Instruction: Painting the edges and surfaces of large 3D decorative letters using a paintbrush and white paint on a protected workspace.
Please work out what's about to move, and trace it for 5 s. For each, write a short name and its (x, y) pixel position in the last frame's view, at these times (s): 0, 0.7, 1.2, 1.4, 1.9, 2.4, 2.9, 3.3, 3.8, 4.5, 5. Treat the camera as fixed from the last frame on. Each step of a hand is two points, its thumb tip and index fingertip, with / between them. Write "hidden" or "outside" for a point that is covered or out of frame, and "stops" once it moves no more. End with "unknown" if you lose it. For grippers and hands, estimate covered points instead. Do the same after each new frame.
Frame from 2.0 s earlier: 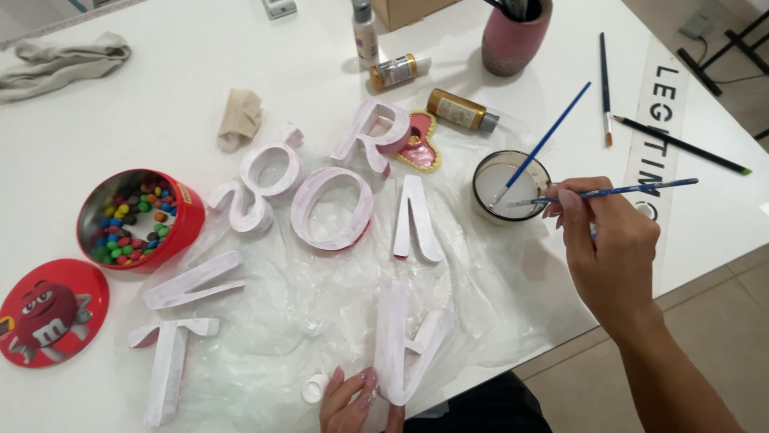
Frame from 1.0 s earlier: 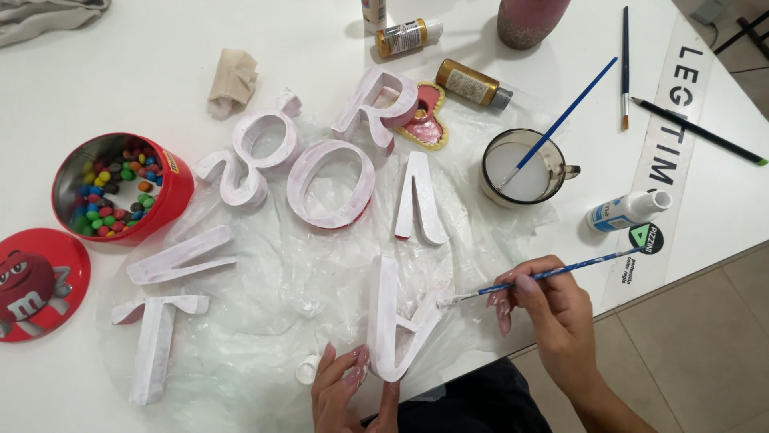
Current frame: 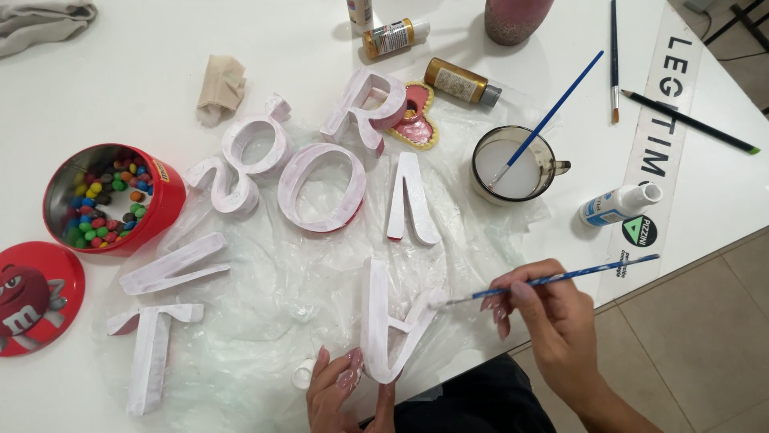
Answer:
paint-flecked blue paintbrush: (543, 280) (556, 281) (509, 321) (529, 311) (520, 318) (554, 276) (541, 281) (517, 289) (540, 283) (475, 307) (477, 257)
right hand: (517, 286)/(501, 287) (521, 286)/(507, 287) (482, 327)/(463, 329) (498, 319)/(482, 320) (490, 325)/(471, 327) (521, 280)/(509, 280) (510, 288)/(493, 287) (492, 299)/(475, 301) (504, 291)/(485, 292) (444, 324)/(425, 329) (441, 275)/(426, 275)

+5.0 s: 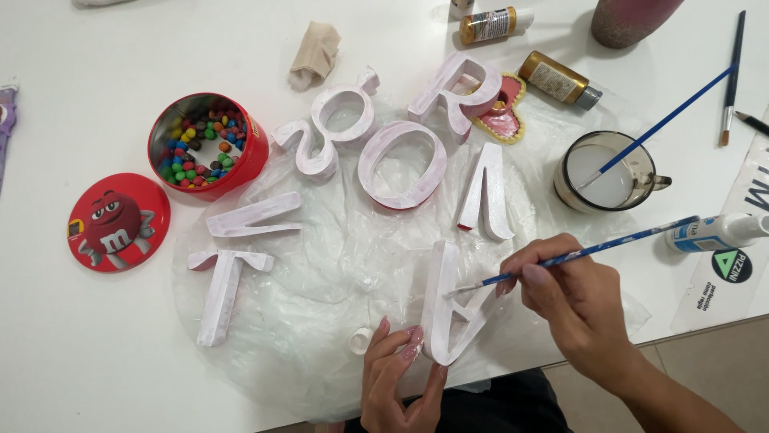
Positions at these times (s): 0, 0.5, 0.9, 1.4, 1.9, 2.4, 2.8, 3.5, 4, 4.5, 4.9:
paint-flecked blue paintbrush: (571, 256) (560, 283) (586, 217) (574, 198) (566, 190) (569, 187) (570, 201) (581, 198) (583, 206) (704, 215) (721, 316)
white 3D letter A: (457, 307) (457, 307) (457, 307) (457, 307) (457, 307) (457, 307) (457, 307) (457, 307) (457, 307) (459, 311) (284, 325)
left hand: (439, 351)/(413, 353) (442, 350)/(413, 353) (443, 352)/(412, 353) (443, 351)/(413, 353) (443, 351)/(412, 354) (443, 352)/(416, 348) (443, 351)/(416, 349) (444, 352)/(417, 349) (444, 350)/(418, 350) (442, 356)/(416, 354) (232, 362)/(256, 377)
right hand: (529, 268)/(508, 266) (528, 298)/(504, 303) (552, 226)/(530, 227) (546, 207)/(525, 211) (538, 201)/(517, 210) (540, 197)/(520, 208) (546, 212)/(525, 223) (554, 207)/(528, 216) (553, 217)/(530, 224) (674, 211)/(648, 211) (744, 347)/(717, 312)

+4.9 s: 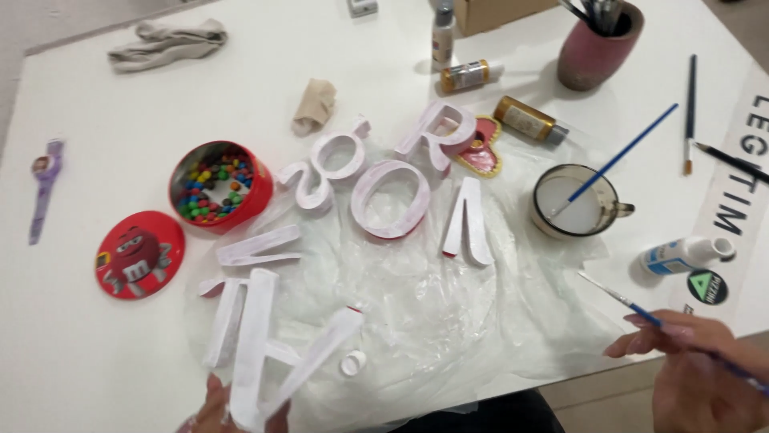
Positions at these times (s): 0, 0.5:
paint-flecked blue paintbrush: (676, 333) (658, 327)
white 3D letter A: (282, 351) (315, 292)
left hand: (231, 388)/(254, 403) (302, 336)/(226, 326)
right hand: (698, 363)/(673, 330) (664, 325)/(654, 314)

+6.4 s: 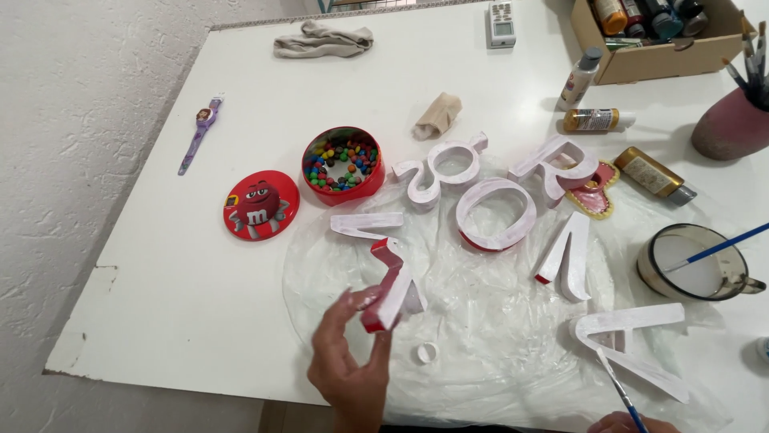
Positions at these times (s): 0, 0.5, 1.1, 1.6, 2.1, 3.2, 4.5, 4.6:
paint-flecked blue paintbrush: hidden hidden (607, 396) (603, 387) (609, 393) (610, 402) (625, 400) (596, 355)
white 3D letter T: (388, 286) (341, 289) (303, 272) stops
white 3D letter V: (367, 225) (367, 225) (367, 225) (364, 228) (389, 244) (401, 244) (453, 279) (481, 292)
left hand: (392, 319)/(351, 301) (318, 314)/(296, 294) (295, 287)/(264, 263) (344, 237)/(328, 227) (365, 265)/(353, 241) (377, 209)/(381, 205) (432, 259)/(428, 218) (456, 278)/(452, 231)

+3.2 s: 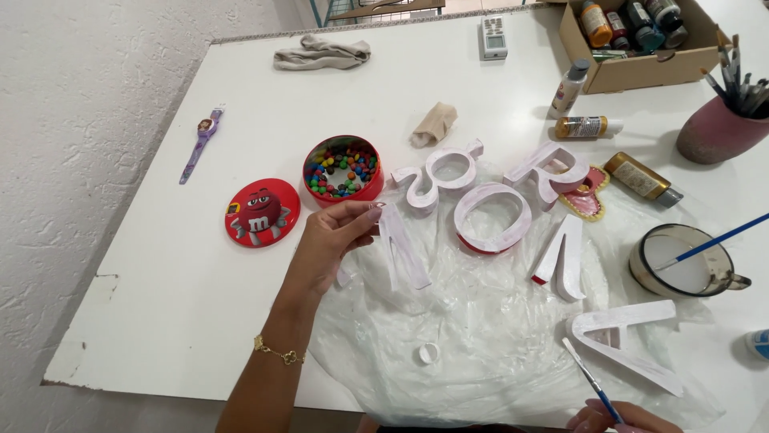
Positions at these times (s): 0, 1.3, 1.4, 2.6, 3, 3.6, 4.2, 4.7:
paint-flecked blue paintbrush: (607, 403) (620, 397) (591, 350) (659, 342) (631, 331) (640, 338) (633, 314) (638, 312)
white 3D letter V: (401, 247) (452, 278) (479, 290) (499, 296) (496, 296) (498, 297) (503, 297) (507, 297)
left hand: (378, 213)/(382, 209) (432, 259)/(428, 220) (456, 277)/(451, 232) (502, 315)/(487, 257) stops
right hand: outside/(589, 404) (574, 392)/(568, 346) (534, 343)/(562, 329) (616, 323)/(584, 320) (591, 314)/(570, 321) (597, 321)/(576, 323) (599, 301)/(574, 308) (594, 296)/(577, 309)

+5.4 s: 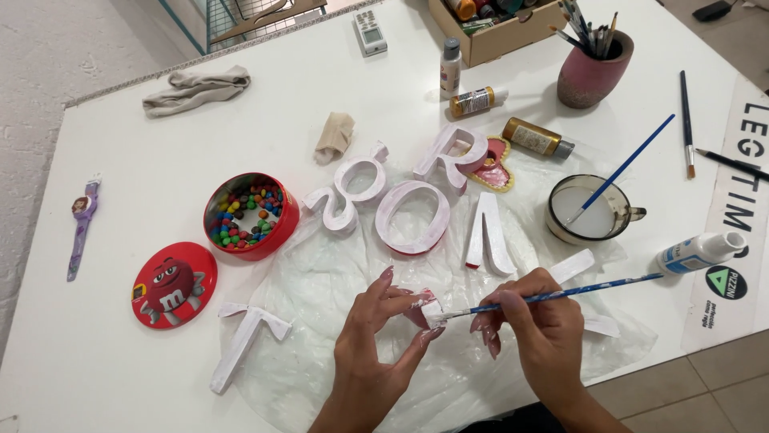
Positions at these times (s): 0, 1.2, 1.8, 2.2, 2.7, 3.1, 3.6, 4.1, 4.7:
paint-flecked blue paintbrush: (547, 296) (568, 339) (578, 344) (568, 354) (567, 365) (599, 375) (539, 353) (512, 354) (457, 325)
white 3D letter V: (427, 310) (428, 306) (427, 307) (429, 308) (428, 306) (424, 304) (370, 340) (384, 367) (407, 360)
left hand: (437, 325)/(391, 281) (432, 323)/(382, 274) (433, 325)/(382, 275) (434, 324)/(382, 276) (433, 324)/(383, 276) (428, 324)/(368, 275) (344, 364)/(250, 319) (342, 400)/(249, 335) outside/(368, 350)
right hand: (511, 287)/(498, 302) (528, 316)/(494, 312) (535, 322)/(502, 314) (522, 332)/(492, 320) (523, 340)/(490, 330) (551, 348)/(514, 335) (510, 338)/(492, 319) (443, 367)/(464, 347) (413, 331)/(418, 343)

